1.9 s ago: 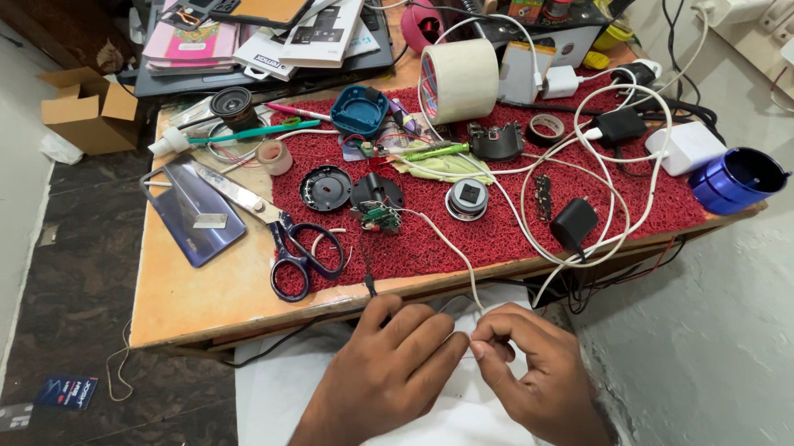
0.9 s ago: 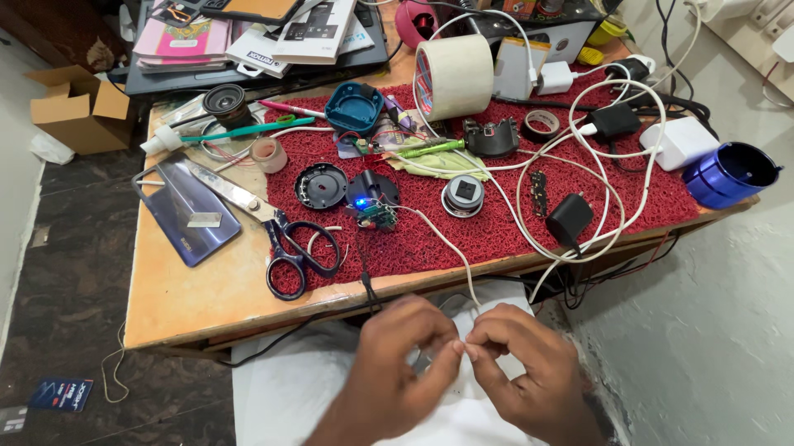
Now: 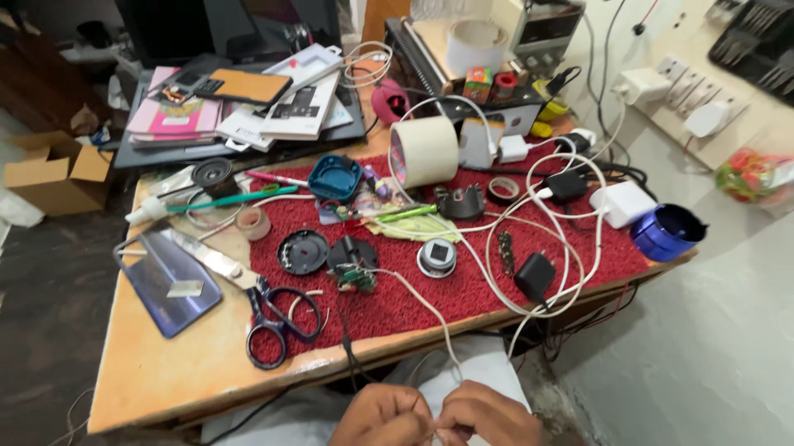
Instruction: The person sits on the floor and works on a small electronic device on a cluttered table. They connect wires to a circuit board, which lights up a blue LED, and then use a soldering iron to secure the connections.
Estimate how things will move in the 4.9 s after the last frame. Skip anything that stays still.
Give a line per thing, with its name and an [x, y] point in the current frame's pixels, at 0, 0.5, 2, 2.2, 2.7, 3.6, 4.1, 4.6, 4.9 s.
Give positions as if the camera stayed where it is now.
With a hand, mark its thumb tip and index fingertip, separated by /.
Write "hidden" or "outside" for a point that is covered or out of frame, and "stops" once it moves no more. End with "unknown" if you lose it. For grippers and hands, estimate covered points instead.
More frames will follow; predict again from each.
white cable with thin stripped wires: [448, 343] [442, 333] [437, 333] [438, 336] [441, 335] [434, 342] [439, 342] [434, 337] [439, 329]
left hand: [428, 421]/[415, 429] [403, 412]/[395, 403] [411, 421]/[410, 395] [413, 427]/[414, 400] [409, 411]/[395, 362] [396, 375]/[381, 346] [412, 286]/[408, 281] [414, 282]/[410, 276] [420, 285]/[414, 276]
right hand: [441, 419]/[449, 415] [441, 413]/[448, 413] [435, 407]/[441, 400] [436, 410]/[441, 403] [441, 402]/[447, 396] [458, 338]/[457, 333] [453, 295]/[457, 288] [446, 278]/[446, 275] [445, 270]/[445, 262]

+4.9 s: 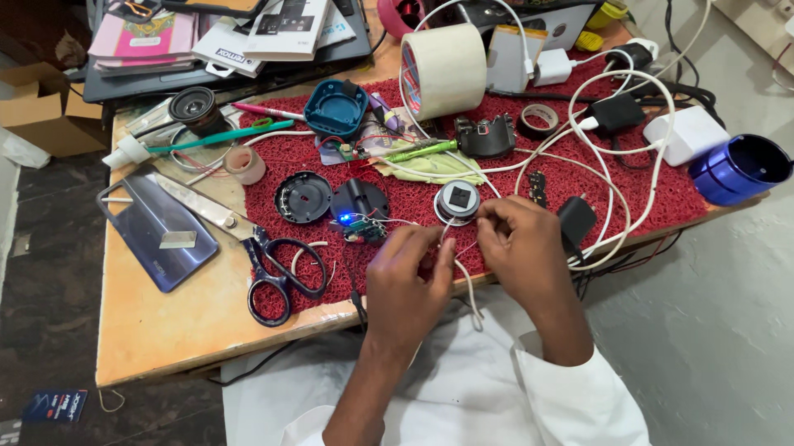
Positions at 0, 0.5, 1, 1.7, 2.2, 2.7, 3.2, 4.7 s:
left hand: [450, 243]/[442, 233] [454, 252]/[444, 244] [454, 251]/[444, 245] [466, 275]/[461, 265] [461, 273]/[461, 261] [457, 250]/[452, 241] stops
right hand: [480, 223]/[480, 214] [478, 222]/[479, 214] [478, 224]/[479, 217] [477, 237]/[474, 229] [475, 243]/[474, 225] [480, 226]/[480, 221] stops

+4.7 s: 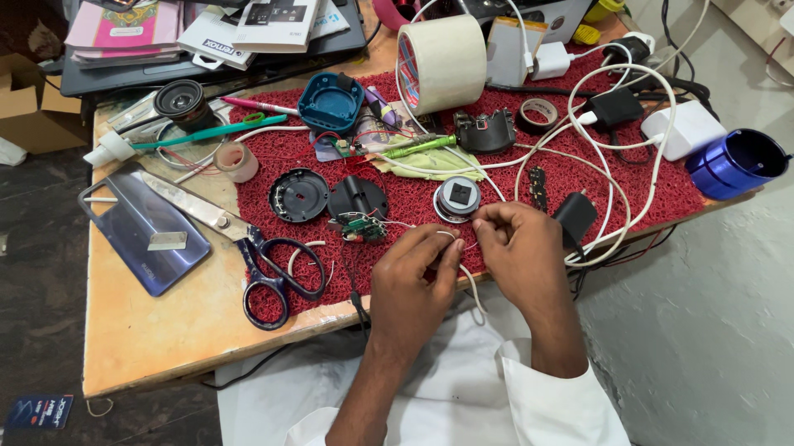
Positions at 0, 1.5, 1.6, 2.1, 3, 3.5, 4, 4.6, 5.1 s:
white cable with thin stripped wires: [474, 287] [474, 289] [475, 289] [475, 290] [474, 291] [483, 282] [479, 303] [475, 294] [459, 266]
left hand: [459, 246]/[454, 238] [460, 251]/[457, 239] [461, 250]/[457, 237] [464, 250]/[461, 237] [466, 260]/[464, 249] [480, 276]/[478, 265] [477, 280]/[478, 264] [468, 273]/[463, 247] [453, 260]/[447, 252]
right hand: [478, 223]/[476, 221] [479, 221]/[479, 216] [479, 220]/[479, 215] [477, 224]/[476, 219] [477, 224]/[478, 220] [484, 232]/[474, 226] [500, 260]/[490, 245] [477, 268]/[477, 259] [469, 270]/[469, 256]

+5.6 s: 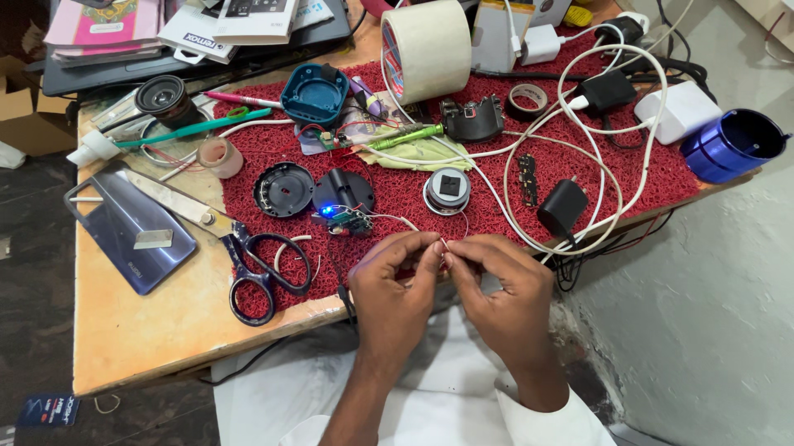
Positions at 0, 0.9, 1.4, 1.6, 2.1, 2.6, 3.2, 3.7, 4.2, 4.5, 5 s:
white cable with thin stripped wires: [444, 251] [443, 257] [405, 229] [401, 227] [463, 278] [460, 285] [462, 282] [459, 282] [458, 280] [464, 282] [478, 289]
left hand: [436, 246]/[436, 236] [436, 246]/[435, 233] [434, 244]/[435, 234] [442, 238]/[438, 232] [421, 235]/[419, 216] [419, 220]/[415, 205] [417, 213]/[410, 192] [420, 210]/[401, 179] [421, 206]/[401, 182] [428, 213]/[418, 206] [430, 235]/[414, 192]
right hand: [452, 256]/[455, 240] [453, 250]/[455, 233] [447, 241]/[448, 230] [449, 244]/[467, 221] [465, 236]/[472, 213] [440, 220]/[430, 200] [468, 229]/[464, 185] [473, 226]/[468, 182] [477, 227]/[471, 183] [479, 228]/[474, 183] [447, 244]/[452, 223]

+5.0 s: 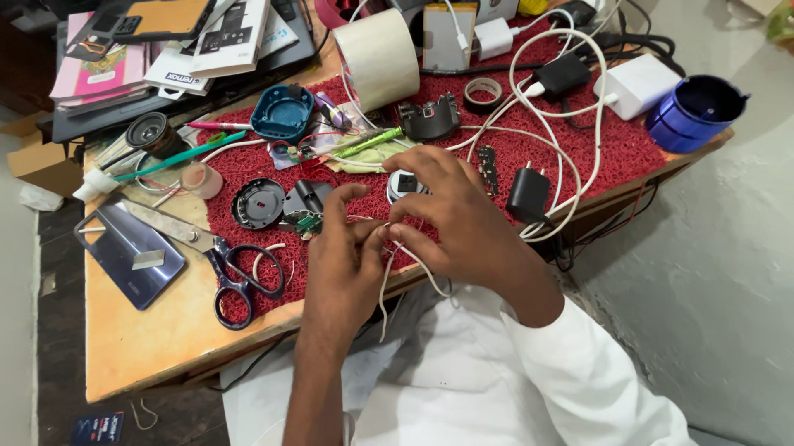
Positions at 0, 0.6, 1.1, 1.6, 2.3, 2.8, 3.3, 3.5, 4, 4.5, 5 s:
white cable with thin stripped wires: [428, 273] [425, 297] [429, 289] [416, 276] stops
left hand: [383, 228]/[364, 191] [394, 240]/[387, 232] [387, 232]/[385, 235] [379, 211]/[380, 212] [386, 211]/[385, 215] [385, 215]/[387, 225] [383, 215]/[384, 224] [384, 213]/[385, 217] [390, 214]/[385, 215] [388, 214]/[386, 214] [389, 210]/[386, 203]
right hand: [393, 234]/[396, 215] [400, 221]/[405, 218] [413, 186]/[410, 174] [421, 210]/[407, 177] [428, 213]/[412, 179] [431, 214]/[413, 179] [431, 216]/[413, 180] [430, 217]/[412, 179] [430, 219]/[390, 193] [432, 218]/[390, 191] [442, 220]/[419, 185]

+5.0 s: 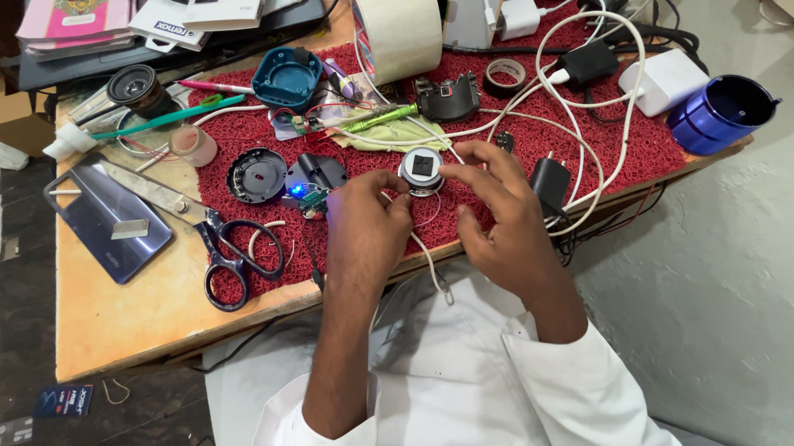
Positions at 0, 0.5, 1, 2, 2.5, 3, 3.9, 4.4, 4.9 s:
left hand: [405, 197]/[402, 189] [404, 196]/[405, 188] [404, 200]/[400, 207] [397, 190]/[391, 204] [394, 194]/[390, 207] [399, 191]/[394, 203] [399, 186]/[399, 194] [414, 216]/[411, 220] [406, 208]/[404, 197]
right hand: [465, 212]/[445, 172] [457, 225]/[439, 188] [450, 222]/[439, 192] [449, 225]/[430, 194] [449, 226]/[431, 199] [450, 226]/[432, 199] [444, 226]/[438, 198] [430, 226]/[436, 210] [454, 208]/[458, 198]

